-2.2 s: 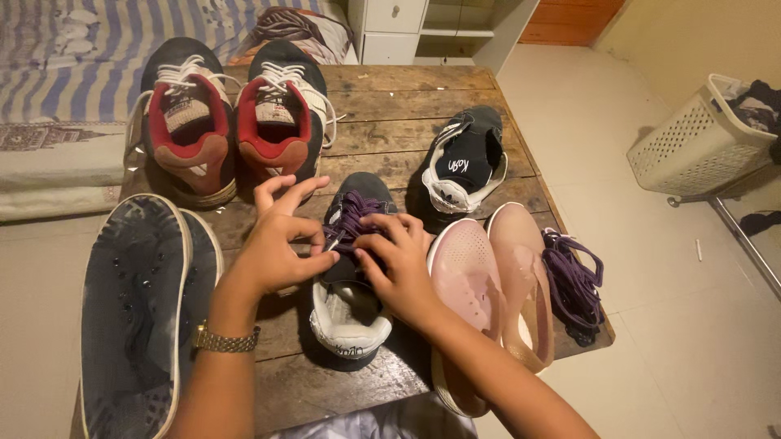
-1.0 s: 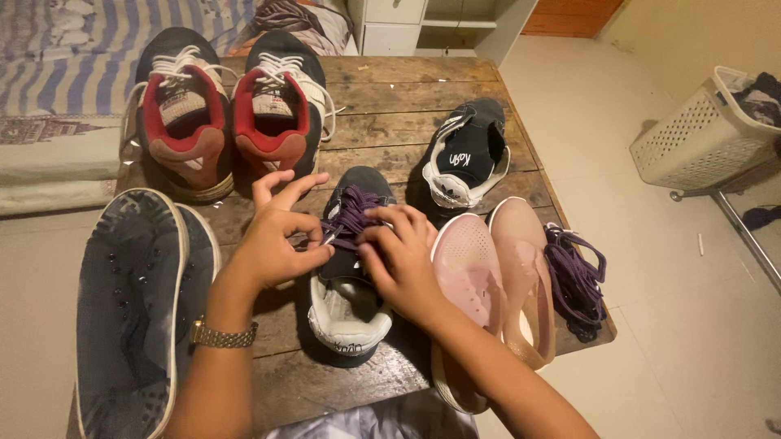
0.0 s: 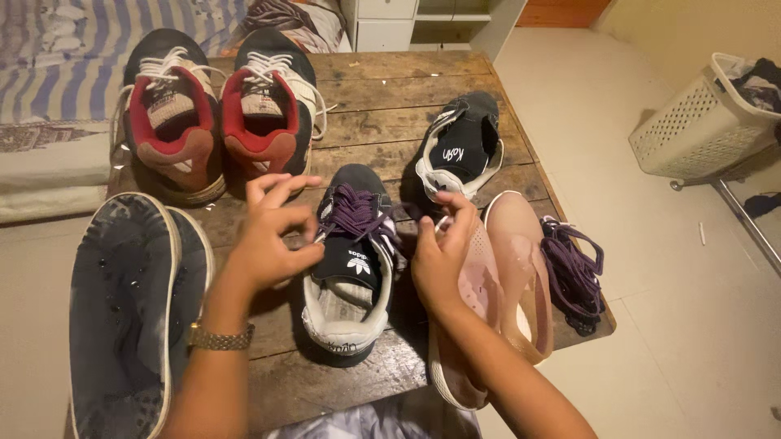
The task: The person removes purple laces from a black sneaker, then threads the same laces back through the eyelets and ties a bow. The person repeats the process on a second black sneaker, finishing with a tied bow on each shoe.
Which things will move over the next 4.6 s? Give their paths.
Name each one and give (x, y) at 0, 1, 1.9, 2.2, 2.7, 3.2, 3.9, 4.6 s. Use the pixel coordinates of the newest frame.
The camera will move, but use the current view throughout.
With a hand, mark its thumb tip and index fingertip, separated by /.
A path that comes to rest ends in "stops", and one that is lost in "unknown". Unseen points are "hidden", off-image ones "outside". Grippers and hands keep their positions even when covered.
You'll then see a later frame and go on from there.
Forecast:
purple shoelace: (356, 212) (349, 209) (352, 208) (350, 208) (336, 211) (352, 210) (344, 211) (329, 215)
left hand: (315, 249)/(300, 241) (327, 216)/(325, 213) (349, 240)/(347, 224) (339, 232)/(340, 226) (269, 176)/(264, 182) (355, 249)/(354, 227) (310, 206)/(308, 204) (183, 177)/(186, 176)
right hand: (425, 221)/(439, 201) (370, 254)/(366, 225) (377, 239)/(387, 242) (384, 239)/(388, 242) (391, 238)/(386, 247) (392, 238)/(387, 246) (390, 239)/(382, 248) (393, 237)/(389, 221)

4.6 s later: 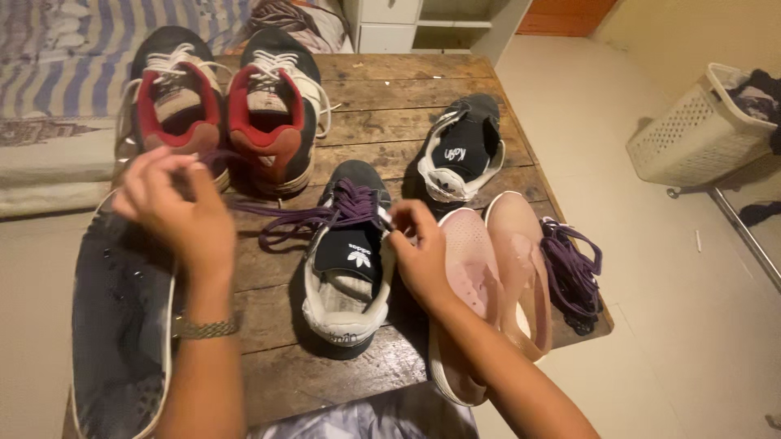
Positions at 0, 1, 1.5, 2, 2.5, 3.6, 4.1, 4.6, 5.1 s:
purple shoelace: (332, 211) (353, 206) (351, 207) (349, 206) (353, 209) (356, 206) (370, 209) (353, 199) (342, 201)
left hand: (190, 170)/(193, 170) (319, 231)/(323, 211) (322, 230)/(330, 212) (318, 231)/(315, 220) (315, 230)/(314, 217) (317, 229)/(319, 216) (335, 243)/(350, 199) (346, 241)/(355, 213) (318, 200)/(320, 177)
right hand: (395, 233)/(391, 217) (385, 229)/(386, 225) (370, 242)/(382, 197) (365, 236)/(356, 230) (417, 215)/(424, 198) (415, 215)/(412, 212) (428, 213)/(450, 183) (402, 208)/(403, 212) (394, 219)/(409, 203)

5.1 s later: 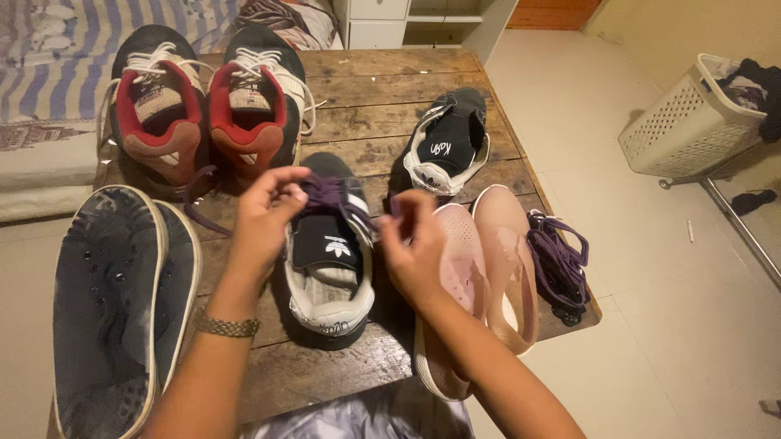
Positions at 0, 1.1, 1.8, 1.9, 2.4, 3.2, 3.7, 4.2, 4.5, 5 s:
purple shoelace: (330, 198) (315, 198) (322, 195) (321, 195) (302, 195) (317, 197) (312, 197) (301, 197) (316, 197) (319, 196)
left hand: (306, 197)/(308, 174) (276, 182)/(270, 180) (317, 214)/(313, 206) (314, 213)/(310, 208) (230, 169)/(219, 171) (298, 205)/(293, 202) (282, 189)/(274, 191) (228, 167)/(225, 175) (292, 195)/(280, 173) (300, 200)/(293, 196)
right hand: (382, 215)/(397, 199) (356, 246)/(367, 234) stops

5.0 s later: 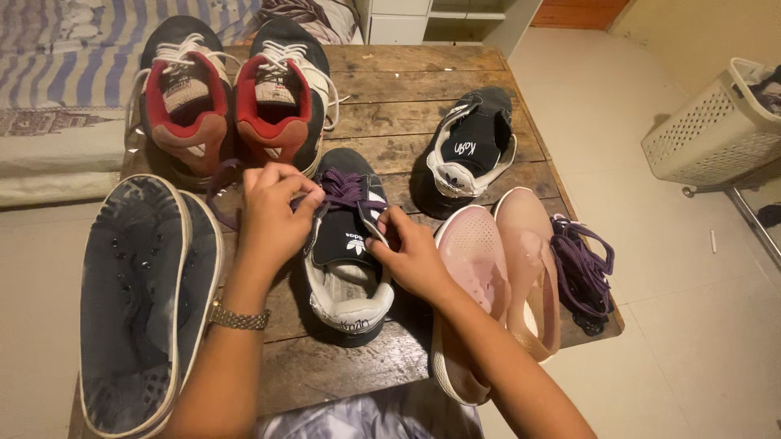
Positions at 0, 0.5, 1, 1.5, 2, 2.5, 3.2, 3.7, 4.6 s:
purple shoelace: (339, 191) (330, 193) (319, 198) (338, 188) (340, 190) stops
left hand: (320, 195)/(313, 191) (281, 171)/(273, 174) (202, 160)/(203, 165) (318, 182)/(301, 196) (314, 208)/(295, 214) (306, 206)/(293, 210) stops
right hand: (370, 243)/(383, 233) (368, 245)/(383, 232) (372, 243)/(386, 230) (371, 244)/(343, 205) (365, 249)/(339, 206) (371, 248)/(343, 208) (345, 250)/(347, 212) (356, 238)/(336, 224) (334, 239)/(330, 216)

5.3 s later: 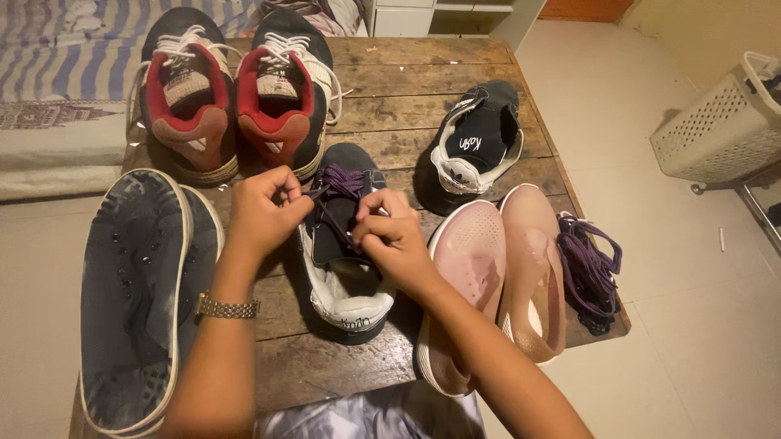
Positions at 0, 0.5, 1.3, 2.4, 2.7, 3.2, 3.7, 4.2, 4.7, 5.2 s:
purple shoelace: (340, 190) (340, 191) (337, 192) (341, 190) (339, 192) (339, 190) (337, 191) (339, 191) (356, 199) (356, 192)
left hand: (305, 200)/(293, 203) (310, 198)/(298, 202) (304, 198)/(293, 201) (304, 199)/(293, 202) (303, 199)/(290, 202) (306, 199)/(295, 201) (304, 199)/(292, 200) (302, 197)/(292, 201) (312, 205)/(331, 185) (330, 216)/(347, 192)
right hand: (366, 239)/(361, 243) (326, 236)/(340, 219) (353, 234)/(352, 201) (351, 230)/(341, 218) (363, 238)/(353, 242) (325, 234)/(326, 212) (348, 236)/(332, 228) (363, 234)/(356, 240) (433, 190)/(427, 195) (371, 208)/(375, 201)

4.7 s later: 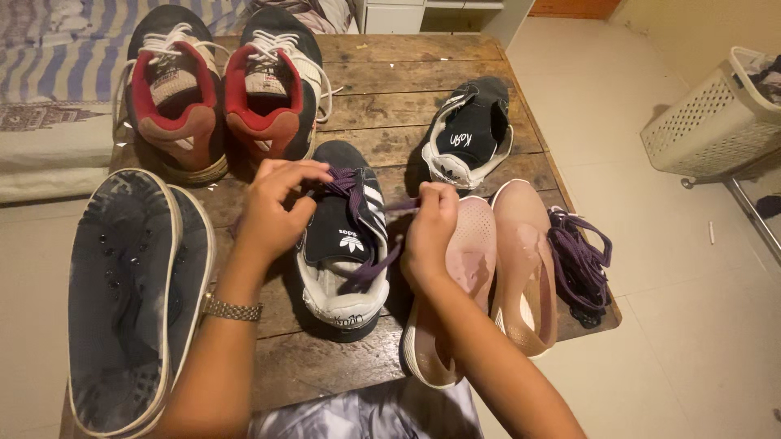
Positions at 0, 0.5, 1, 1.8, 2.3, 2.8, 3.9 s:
purple shoelace: (350, 195) (350, 188) (346, 186) (345, 186) (334, 181) (338, 183) (341, 183)
left hand: (305, 202)/(324, 182) (324, 213)/(340, 188) (329, 217)/(338, 200) (340, 211)/(325, 199) (288, 173)/(291, 177) (322, 190)/(309, 158) (325, 184)/(319, 183)
right hand: (427, 186)/(421, 190) (365, 204)/(369, 198) (363, 208)/(369, 201) (388, 201)/(383, 192) (385, 203)/(380, 194) (374, 202)/(375, 194) (379, 202)/(377, 197)

